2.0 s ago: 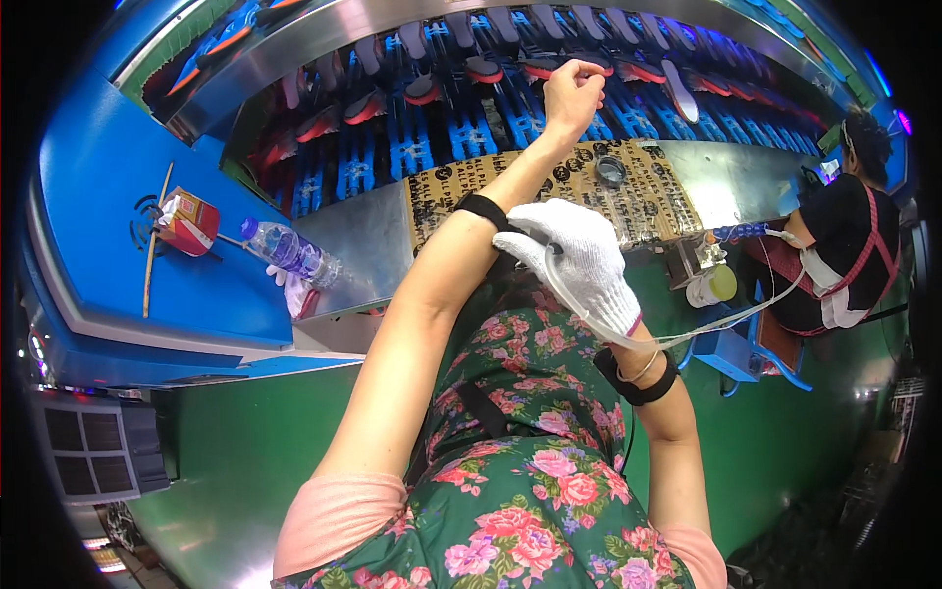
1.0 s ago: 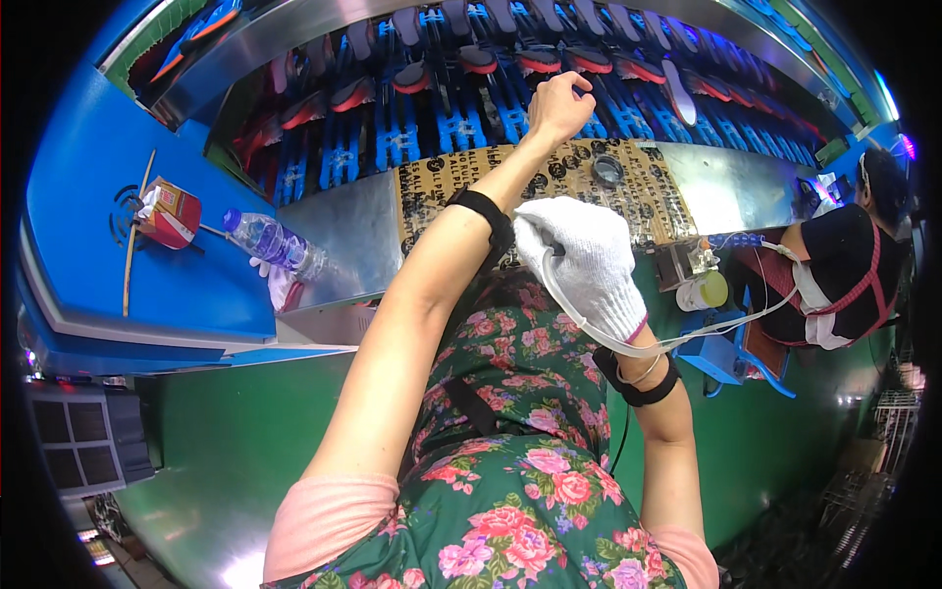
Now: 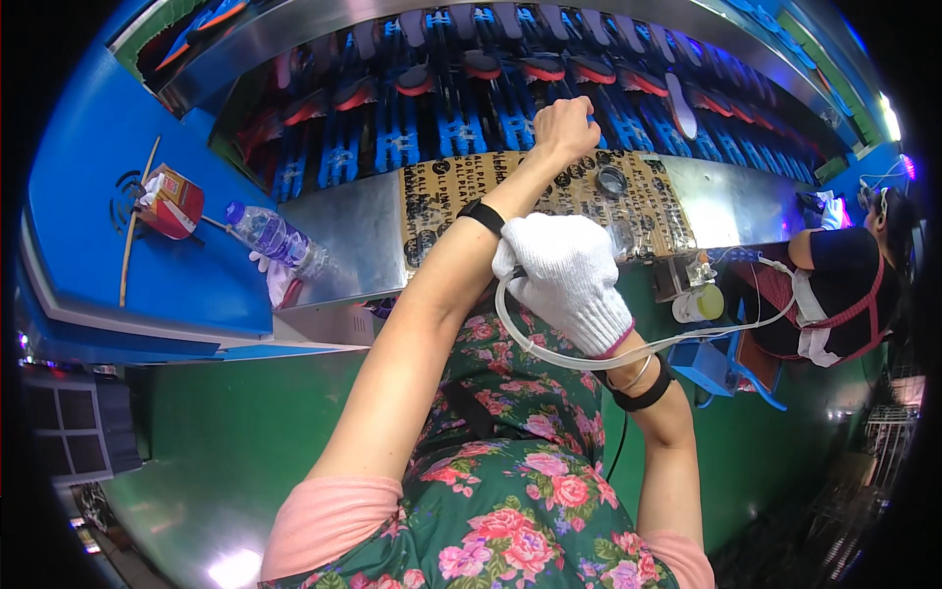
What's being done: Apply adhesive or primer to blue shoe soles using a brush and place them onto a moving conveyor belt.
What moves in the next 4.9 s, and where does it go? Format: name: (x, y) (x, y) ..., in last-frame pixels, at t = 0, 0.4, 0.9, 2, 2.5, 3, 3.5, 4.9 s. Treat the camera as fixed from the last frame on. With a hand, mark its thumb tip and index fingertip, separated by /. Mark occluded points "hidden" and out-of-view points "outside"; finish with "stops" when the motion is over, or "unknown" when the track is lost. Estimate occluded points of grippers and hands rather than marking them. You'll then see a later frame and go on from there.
black-handled glue brush with feed tube: (518, 271) (540, 287) (626, 235) (652, 192) (687, 184) (683, 181) (685, 180) hidden
left hand: (593, 125)/(587, 111) (576, 87)/(573, 80) (533, 91)/(543, 87) outside outside outside outside unknown
right hand: (510, 251)/(522, 253) (526, 264)/(523, 251) (594, 220)/(610, 188) (655, 194)/(643, 186) (678, 185)/(680, 174) (669, 176)/(672, 168) (677, 173)/(674, 164) (760, 184)/(754, 175)

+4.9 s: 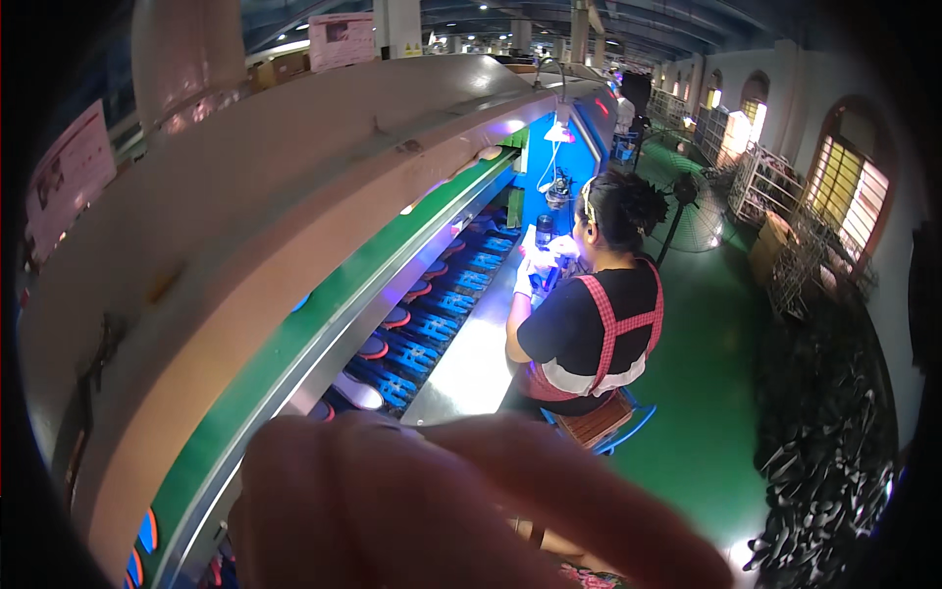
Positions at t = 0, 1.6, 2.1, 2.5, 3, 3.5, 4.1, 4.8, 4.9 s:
black-handled glue brush with feed tube: hidden (418, 508) (421, 517) (423, 523) (426, 531) (437, 533) (427, 529) (406, 510) (401, 512)
right hand: (411, 518)/(406, 512) (415, 519)/(408, 509) (416, 520)/(409, 514) (421, 522)/(415, 516) (423, 540)/(413, 533) (430, 542)/(417, 537) (418, 540)/(412, 535) (398, 522)/(392, 517) (395, 523)/(390, 517)

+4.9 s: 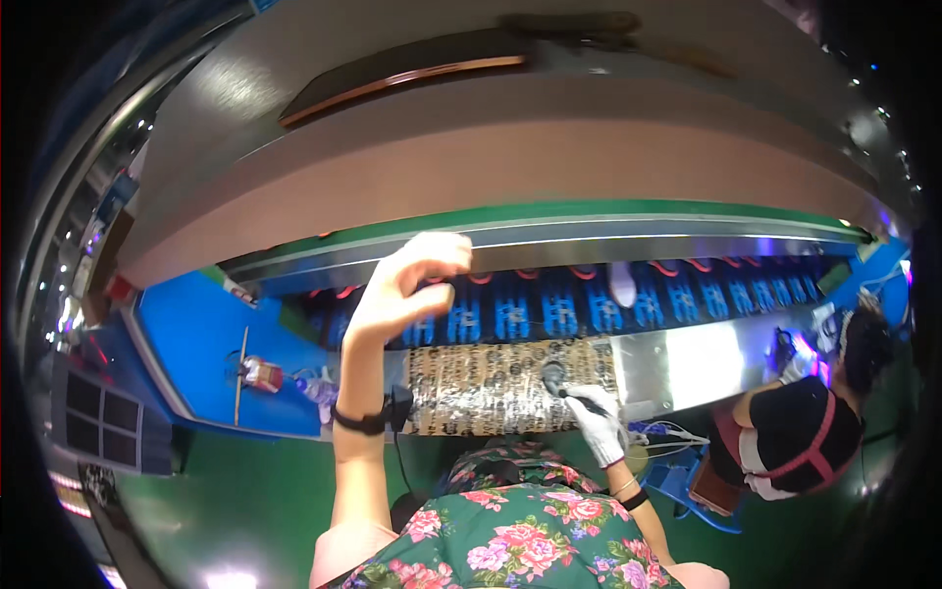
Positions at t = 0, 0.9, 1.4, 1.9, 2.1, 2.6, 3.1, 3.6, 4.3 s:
black-handled glue brush with feed tube: (583, 401) (574, 398) (579, 396) (612, 387) (601, 380) (551, 382) (496, 378) (497, 368) (501, 378)
blue shoe sole with orange trim: hidden hidden (443, 208) (448, 349) (498, 387) (518, 382) (503, 365) (480, 370) (476, 345)
left hand: (447, 286)/(462, 274) (497, 195)/(480, 170) (433, 195)/(431, 199) (440, 358)/(453, 351) (495, 399)/(506, 371) (462, 361)/(530, 356) (455, 353)/(513, 352) (435, 340)/(497, 340) (422, 321)/(500, 337)
right hand: (569, 403)/(571, 395) (560, 394)/(563, 386) (571, 396)/(568, 386) (605, 388)/(606, 376) (601, 385)/(600, 368) (547, 391)/(547, 371) (495, 400)/(483, 374) (491, 381)/(488, 361) (502, 401)/(494, 385)

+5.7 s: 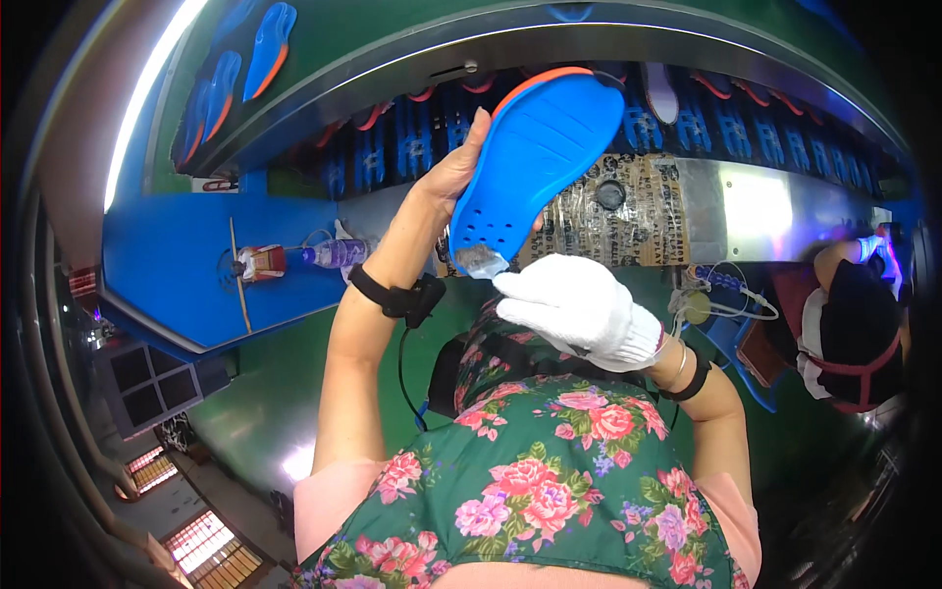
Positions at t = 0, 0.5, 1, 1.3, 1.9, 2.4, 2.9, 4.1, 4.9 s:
black-handled glue brush with feed tube: (515, 283) (578, 218) (587, 250) (587, 238) (547, 237) (581, 198) (520, 275) (519, 273) (506, 292)
blue shoe sole with orange trim: (530, 166) (502, 179) (534, 205) (523, 192) (533, 193) (507, 171) (481, 154) (528, 150) (502, 131)
left hand: (451, 109)/(550, 141) (455, 143)/(531, 149) (465, 192)/(525, 177) (474, 209)/(559, 181) (500, 210)/(557, 197) (468, 173)/(544, 148) (439, 172)/(535, 139) (443, 160)/(545, 151) (438, 143)/(533, 137)
right hand: (531, 314)/(509, 301) (574, 238)/(572, 214) (578, 259)/(576, 245) (586, 256)/(587, 235) (565, 260)/(555, 230) (570, 234)/(569, 211) (527, 288)/(515, 267) (536, 302)/(514, 285) (515, 300)/(504, 281)

